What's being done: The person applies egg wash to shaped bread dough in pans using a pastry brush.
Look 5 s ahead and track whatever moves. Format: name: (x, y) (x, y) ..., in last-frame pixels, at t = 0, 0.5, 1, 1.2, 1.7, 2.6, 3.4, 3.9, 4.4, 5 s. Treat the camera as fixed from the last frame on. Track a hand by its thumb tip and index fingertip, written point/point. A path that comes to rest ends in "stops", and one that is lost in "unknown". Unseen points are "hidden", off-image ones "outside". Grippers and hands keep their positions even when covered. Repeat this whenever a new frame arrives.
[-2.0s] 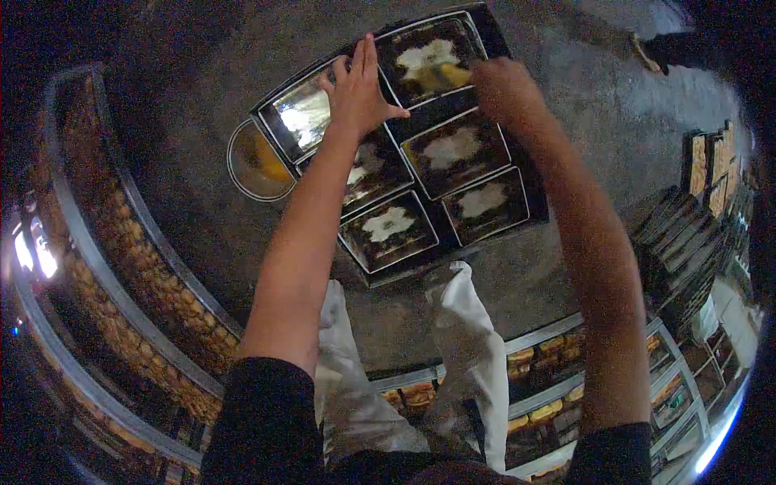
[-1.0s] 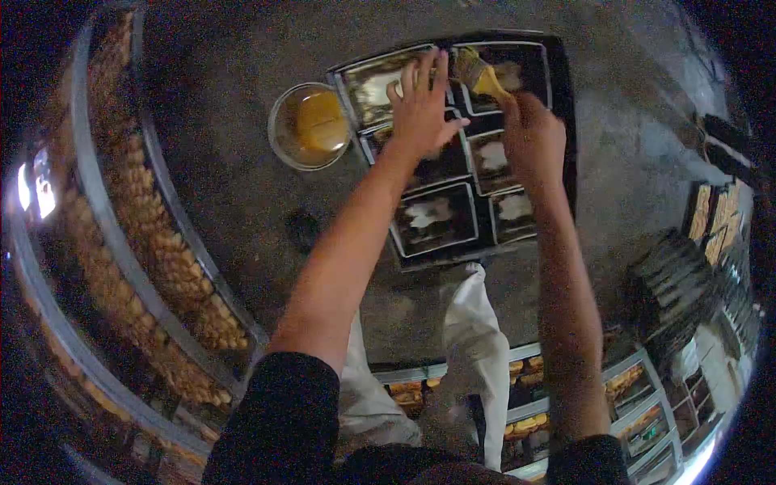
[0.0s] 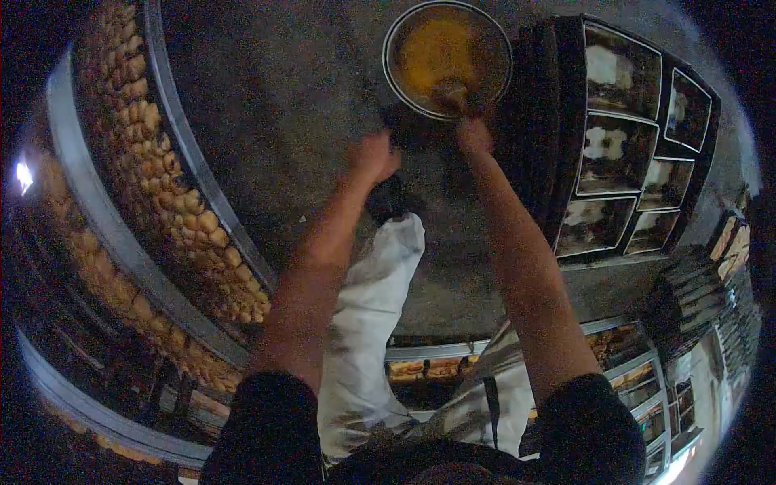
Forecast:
yellow-handled pastry brush: (457, 101) (464, 100) (464, 100) (464, 100) (464, 100) (464, 100) (464, 100) (464, 100) (537, 184) (572, 239)
black baking tray with six metal pans: (643, 145) (643, 145) (628, 161) (622, 159) (627, 158) (515, 109) (510, 96) (490, 61) (457, 42) (457, 42)
left hand: (395, 151)/(385, 137) (452, 178)/(444, 165) (593, 171)/(576, 156) (593, 172)/(578, 168) (592, 169)/(583, 173) (454, 155)/(437, 152) (469, 98)/(459, 93) (440, 67)/(420, 59) (553, 197)/(542, 181) (577, 275)/(571, 267)
right hand: (454, 124)/(458, 123) (503, 161)/(510, 156) (701, 207)/(706, 199) (697, 203)/(699, 195) (698, 206)/(703, 201) (658, 189)/(665, 183) (620, 147)/(623, 139) (606, 133)/(607, 125) (613, 213)/(613, 198) (595, 273)/(592, 272)

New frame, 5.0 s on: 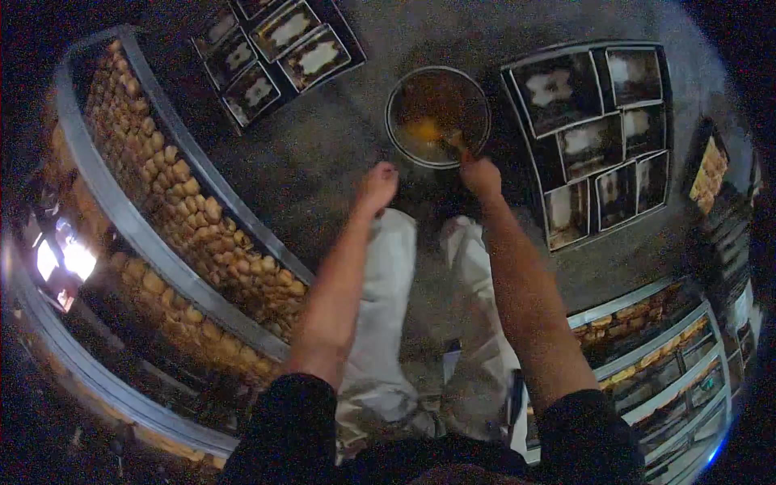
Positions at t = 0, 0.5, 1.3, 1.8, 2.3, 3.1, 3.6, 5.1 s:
yellow-handled pastry brush: (457, 143) (452, 140) (453, 156) (528, 195) (578, 226) (561, 243) (567, 209) (569, 218)
left hand: (392, 171)/(388, 167) (411, 206)/(410, 201) (392, 190)/(388, 183) (498, 241)/(489, 233) (536, 231)/(528, 218) (549, 221)/(536, 211) (548, 221)/(538, 216) (549, 218)/(537, 217)
right hand: (457, 161)/(472, 167) (448, 153)/(459, 151) (465, 178)/(466, 179) (553, 245)/(544, 240) (599, 255)/(599, 254) (582, 266)/(578, 252) (580, 234)/(583, 221) (581, 248)/(582, 246)

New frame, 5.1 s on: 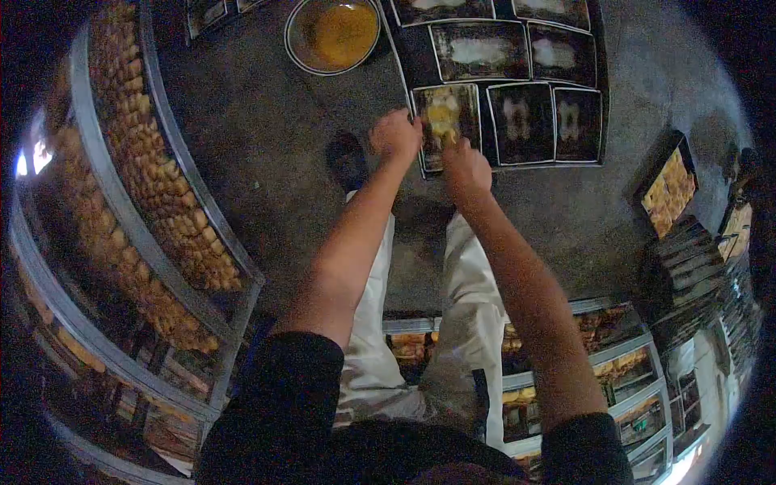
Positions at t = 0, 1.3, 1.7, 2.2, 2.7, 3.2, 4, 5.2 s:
yellow-handled pastry brush: (446, 126) (441, 148) (475, 107) (363, 62) (322, 42) (329, 51) (411, 54) (555, 113)
left hand: (418, 121)/(405, 120) (418, 121)/(406, 123) (415, 126)/(404, 123) (364, 125)/(362, 121) (287, 64)/(283, 58) (290, 72)/(287, 63) (347, 62)/(343, 56) (495, 103)/(490, 85)
right hand: (450, 148)/(457, 154) (454, 159)/(452, 149) (486, 134)/(488, 133) (386, 91)/(386, 84) (312, 46)/(330, 47) (333, 62)/(341, 61) (428, 81)/(427, 79) (548, 130)/(549, 131)

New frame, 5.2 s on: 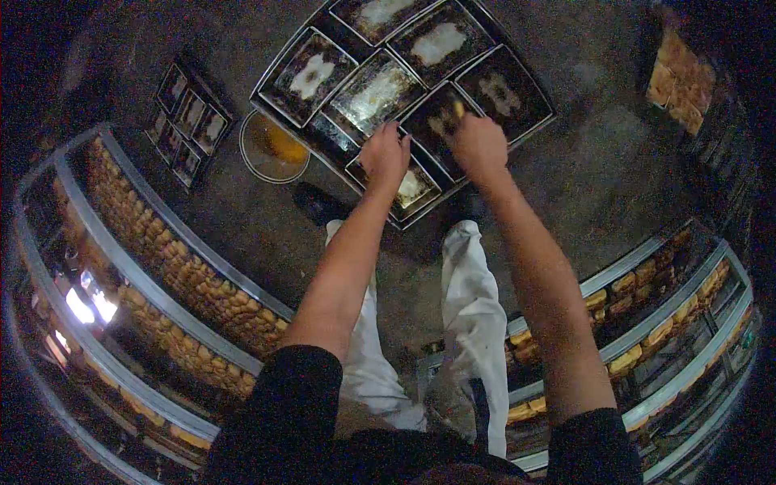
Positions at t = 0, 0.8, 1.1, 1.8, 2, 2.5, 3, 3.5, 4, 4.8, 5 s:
yellow-handled pastry brush: (457, 112) (471, 160) (433, 108) (451, 102) (479, 132) (471, 151) (455, 113) (433, 138) (269, 161) (278, 162) (270, 162)
left hand: (408, 139)/(394, 125) (429, 157)/(402, 120) (427, 159)/(402, 119) (426, 157)/(402, 120) (426, 157)/(402, 120) (429, 159)/(403, 121) (428, 158)/(401, 119) (416, 157)/(398, 123) (282, 190)/(271, 176) (265, 188)/(255, 177) (262, 196)/(259, 188)
right hand: (459, 134)/(464, 132) (474, 171)/(477, 167) (452, 124)/(449, 116) (469, 132)/(469, 117) (468, 153)/(473, 145) (471, 170)/(473, 175) (461, 137)/(464, 137) (454, 145)/(458, 141) (286, 179)/(293, 170) (280, 167)/(286, 164) (270, 168)/(280, 166)

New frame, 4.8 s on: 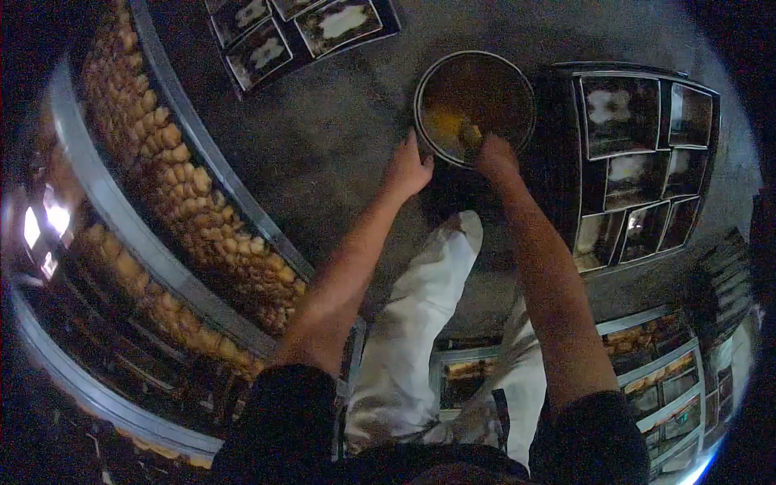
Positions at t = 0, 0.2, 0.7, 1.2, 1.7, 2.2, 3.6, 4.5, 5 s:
yellow-handled pastry brush: (472, 138) (490, 144) (521, 178) (678, 262) (684, 232) (687, 267) (685, 260) (687, 268) (582, 205)
left hand: (428, 158)/(409, 132) (415, 165)/(402, 147) (467, 199)/(459, 192) (610, 256)/(610, 242) (674, 235)/(677, 224) (672, 226)/(672, 214) (666, 240)/(675, 214) (666, 252)/(677, 235) (501, 212)/(495, 189)
right hand: (479, 149)/(479, 146) (493, 156)/(499, 158) (538, 199)/(531, 201) (675, 290)/(666, 286) (687, 246)/(680, 246) (687, 271)/(684, 271) (685, 267)/(679, 268) (686, 279)/(681, 281) (605, 232)/(600, 232)

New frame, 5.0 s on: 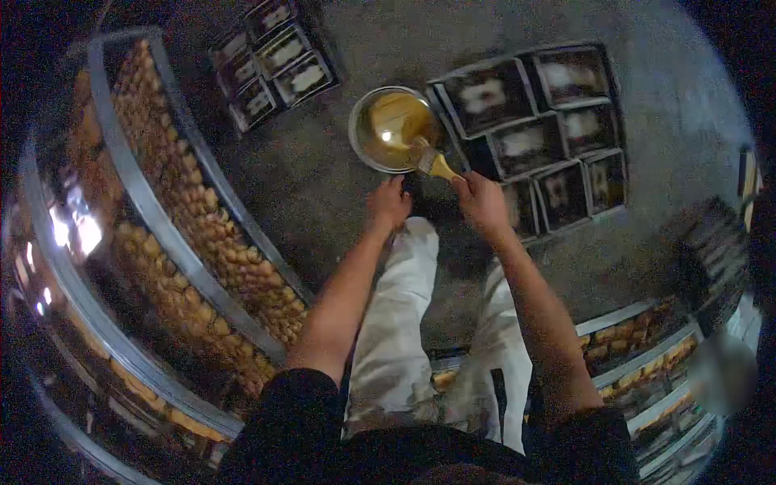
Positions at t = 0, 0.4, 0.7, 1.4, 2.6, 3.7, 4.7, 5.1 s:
yellow-handled pastry brush: (436, 165) (410, 149) (421, 144) (426, 160) (516, 161) (514, 159) (568, 152) (535, 157)
left hand: (404, 192)/(399, 178) (323, 179)/(318, 172) (347, 194)/(343, 188) (393, 174)/(389, 168) (498, 161)/(486, 155) (502, 166)/(493, 161) (494, 162)/(490, 160) (495, 164)/(491, 160)
right hand: (461, 179)/(466, 183) (408, 150)/(416, 146) (421, 148)/(428, 146) (437, 178)/(440, 175) (538, 174)/(539, 175) (532, 174)/(534, 178) (568, 172)/(568, 171) (538, 167)/(544, 168)

